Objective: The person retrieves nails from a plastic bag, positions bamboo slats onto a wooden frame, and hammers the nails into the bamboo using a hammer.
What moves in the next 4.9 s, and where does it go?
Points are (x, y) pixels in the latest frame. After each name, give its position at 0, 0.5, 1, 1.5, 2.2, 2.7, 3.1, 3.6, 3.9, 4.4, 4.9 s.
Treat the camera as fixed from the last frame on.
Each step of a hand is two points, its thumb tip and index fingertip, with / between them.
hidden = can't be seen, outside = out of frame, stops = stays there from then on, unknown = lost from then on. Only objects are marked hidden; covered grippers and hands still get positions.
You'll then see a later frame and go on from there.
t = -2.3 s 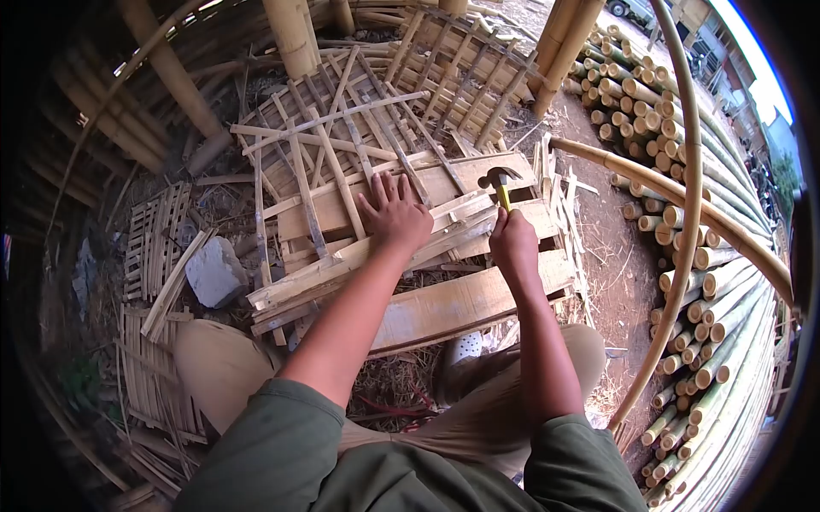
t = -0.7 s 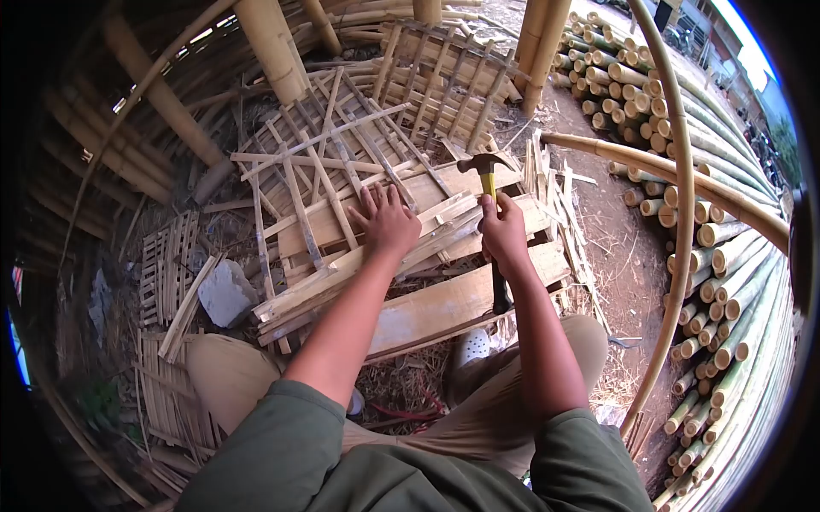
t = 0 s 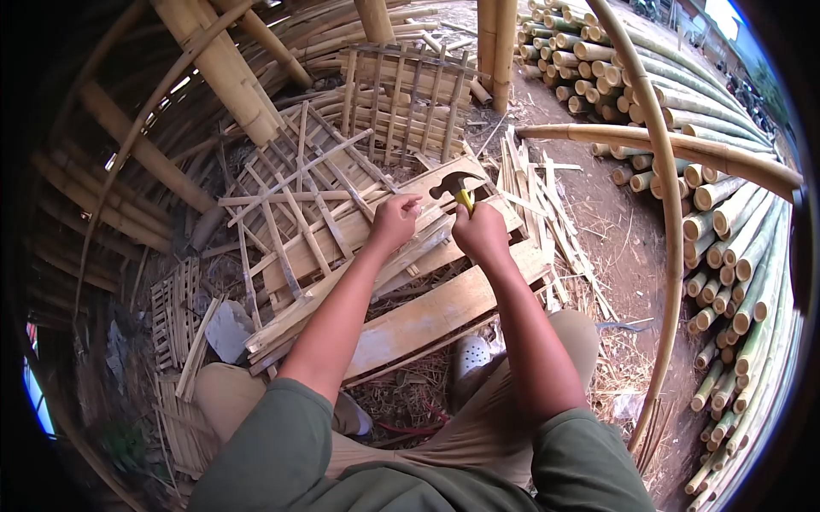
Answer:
yellow and black hammer handle: (465, 202) (463, 208) (464, 213) (500, 209) (405, 243) (345, 312) (339, 318) (341, 322) (333, 326) (339, 331) (341, 354)
steel claw hammer head: (454, 183) (448, 187) (451, 195) (492, 184) (385, 218) (306, 303) (304, 306) (305, 309) (295, 310) (297, 319) (303, 353)
left hand: (416, 207)/(419, 197) (425, 210)/(420, 207) (423, 211)/(418, 209) (424, 210)/(418, 211) (398, 222)/(392, 224) (306, 292)/(318, 298) (300, 293)/(317, 301) (307, 296)/(321, 304) (290, 296)/(308, 310) (296, 306)/(312, 310) (302, 312)/(341, 309)
right hand: (459, 208)/(468, 222) (450, 200)/(464, 227) (457, 179)/(468, 227) (504, 164)/(502, 209) (398, 257)/(404, 256) (362, 323)/(388, 328) (354, 326)/(382, 331) (357, 332)/(390, 344) (352, 341)/(386, 356) (363, 343)/(391, 345) (364, 362)/(389, 359)

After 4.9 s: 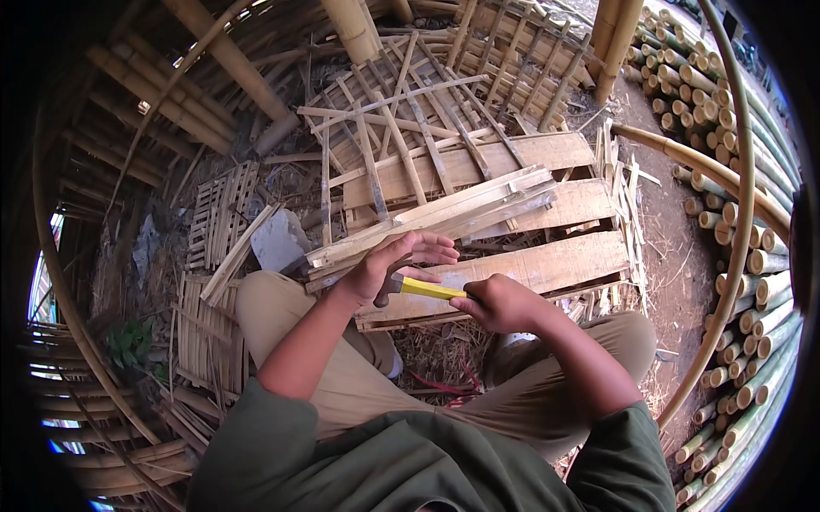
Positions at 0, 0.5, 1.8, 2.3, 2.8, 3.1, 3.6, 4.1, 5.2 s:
yellow and black hammer handle: (433, 291) (429, 288) (580, 171) (558, 185) (570, 178) (555, 191) (555, 190) (557, 192) (556, 183)
steel claw hammer head: (391, 280) (390, 270) (571, 122) (549, 147) (564, 138) (547, 158) (546, 158) (548, 158) (547, 148)
left hand: (414, 235)/(447, 243) (413, 231)/(443, 224) (438, 182)/(420, 163) (437, 183)/(419, 163) (467, 192)/(465, 170) (483, 212)/(477, 186) (491, 199)/(483, 189) (514, 186)/(502, 183) (501, 178)/(507, 157)
right hand: (453, 305)/(474, 308) (443, 306)/(464, 316) (574, 191)/(575, 210) (555, 206)/(557, 224) (564, 198)/(564, 216) (553, 210)/(557, 227) (553, 209)/(556, 226) (556, 209)/(559, 227) (554, 202)/(557, 220)

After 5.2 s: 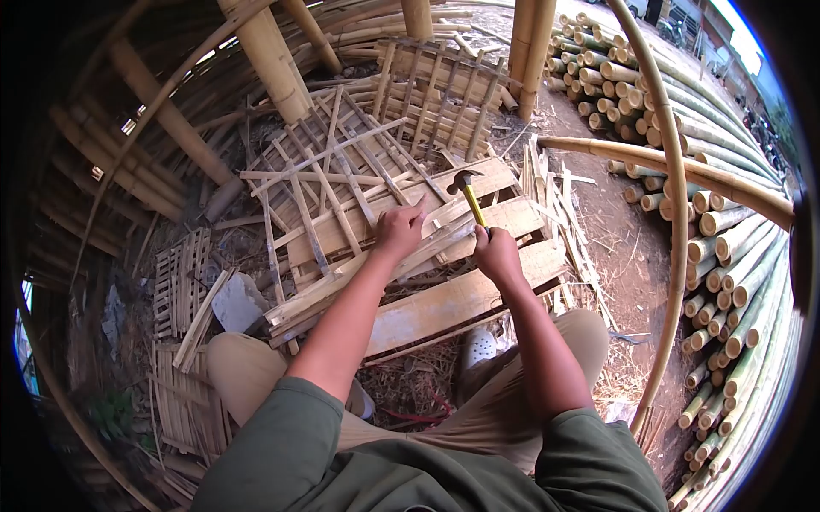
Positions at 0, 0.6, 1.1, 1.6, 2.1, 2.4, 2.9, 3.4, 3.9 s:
yellow and black hammer handle: (477, 210) (474, 209) (481, 209) (472, 191) (494, 206) (516, 209) (527, 218) (520, 211) (490, 205)
steel claw hammer head: (463, 179) (458, 175) (469, 187) (461, 172) (488, 180) (517, 187) (537, 190) (518, 187) (484, 191)
left hand: (426, 215)/(428, 195) (408, 199)/(379, 180) (410, 203)/(387, 185) unknown
right hand: (477, 228)/(485, 243) (471, 228)/(477, 238) (475, 223)/(486, 231) (471, 193)/(474, 210) (524, 174)/(495, 219) (545, 167)/(511, 212) (553, 172)/(529, 206) (537, 171)/(513, 202) (476, 199)/(490, 213)

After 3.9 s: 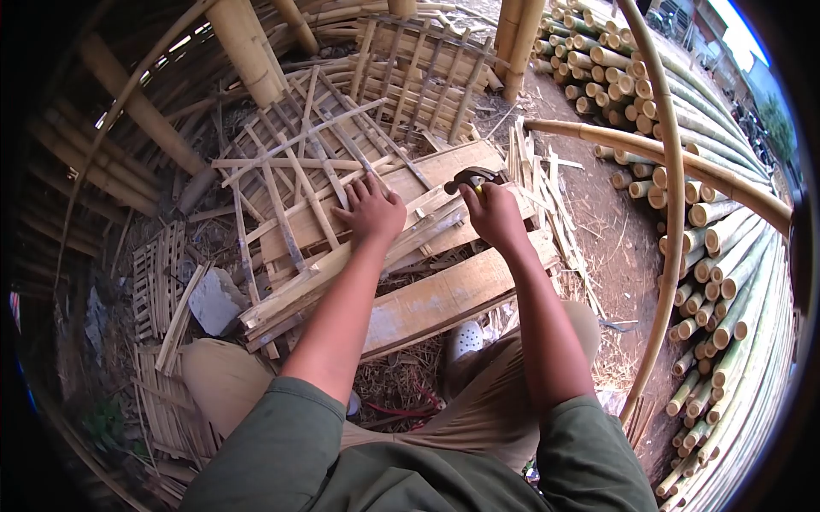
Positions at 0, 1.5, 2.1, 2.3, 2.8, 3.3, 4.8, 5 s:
yellow and black hammer handle: (479, 193) (463, 180) (466, 172) (464, 178) (475, 156) (471, 171) (482, 179) (478, 171)
steel claw hammer head: (473, 178) (461, 173) (468, 158) (462, 169) (474, 144) (470, 162) (488, 139) (480, 126)
right hand: (463, 187)/(478, 202) (453, 177)/(464, 193) (454, 168)/(462, 186) (455, 175)/(466, 192) (461, 151)/(469, 172) (463, 170)/(467, 188) (469, 190)/(468, 196) (471, 192)/(467, 200)

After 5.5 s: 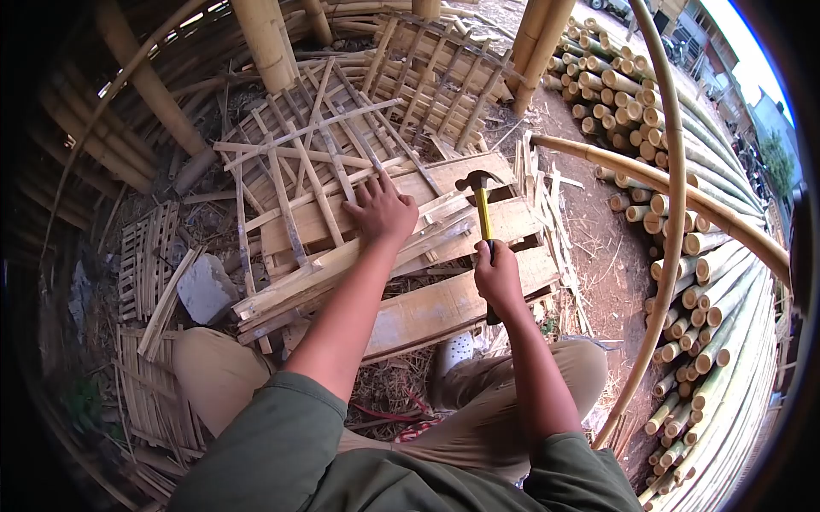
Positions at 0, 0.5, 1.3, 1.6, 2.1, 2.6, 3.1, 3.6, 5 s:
yellow and black hammer handle: (484, 218) (482, 217) (490, 200) (471, 196) (472, 190) (371, 273) (355, 297) (359, 302) (365, 313)
steel claw hammer head: (478, 179) (471, 181) (437, 173) (438, 186) (431, 184) (299, 252) (304, 276) (311, 279) (327, 309)
left hand: (400, 198)/(378, 171) (401, 199)/(379, 170) (398, 199)/(387, 161) (421, 193)/(434, 171) (430, 185)/(423, 175) (301, 254)/(304, 240) (303, 285)/(308, 269) (315, 289)/(317, 272) (321, 281)/(361, 289)
right hand: (481, 243)/(480, 255) (482, 238)/(484, 251) (489, 225)/(490, 239) (474, 221)/(478, 233) (472, 213)/(476, 227) (396, 289)/(415, 309) (382, 314)/(405, 323) (386, 317)/(408, 332) (381, 327)/(400, 318)

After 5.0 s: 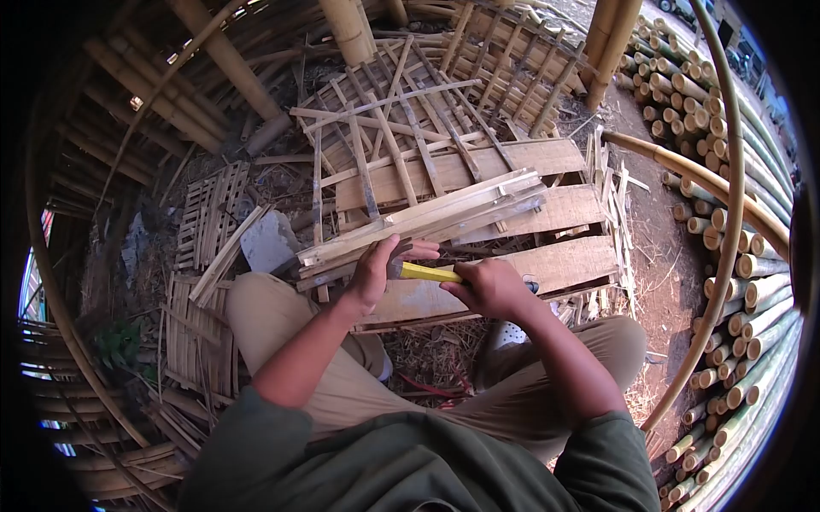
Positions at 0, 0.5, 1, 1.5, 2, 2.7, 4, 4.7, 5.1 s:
yellow and black hammer handle: (432, 273) (514, 192) (560, 193) (576, 176) (557, 176) (548, 175) (576, 182) (592, 188) (566, 175)
steel claw hammer head: (396, 262) (496, 153) (556, 169) (572, 156) (552, 160) (542, 162) (573, 140) (601, 154) (557, 152)
left hand: (395, 233)/(432, 248) (441, 152)/(445, 148) (463, 167)/(451, 148) stops
right hand: (446, 288)/(465, 282) (511, 214)/(506, 219) (549, 189)/(550, 200) (571, 138)/(565, 171) (542, 166)/(548, 179) (539, 159)/(542, 174) (575, 128)/(561, 149) (613, 144)/(584, 170) (557, 167)/(559, 188)

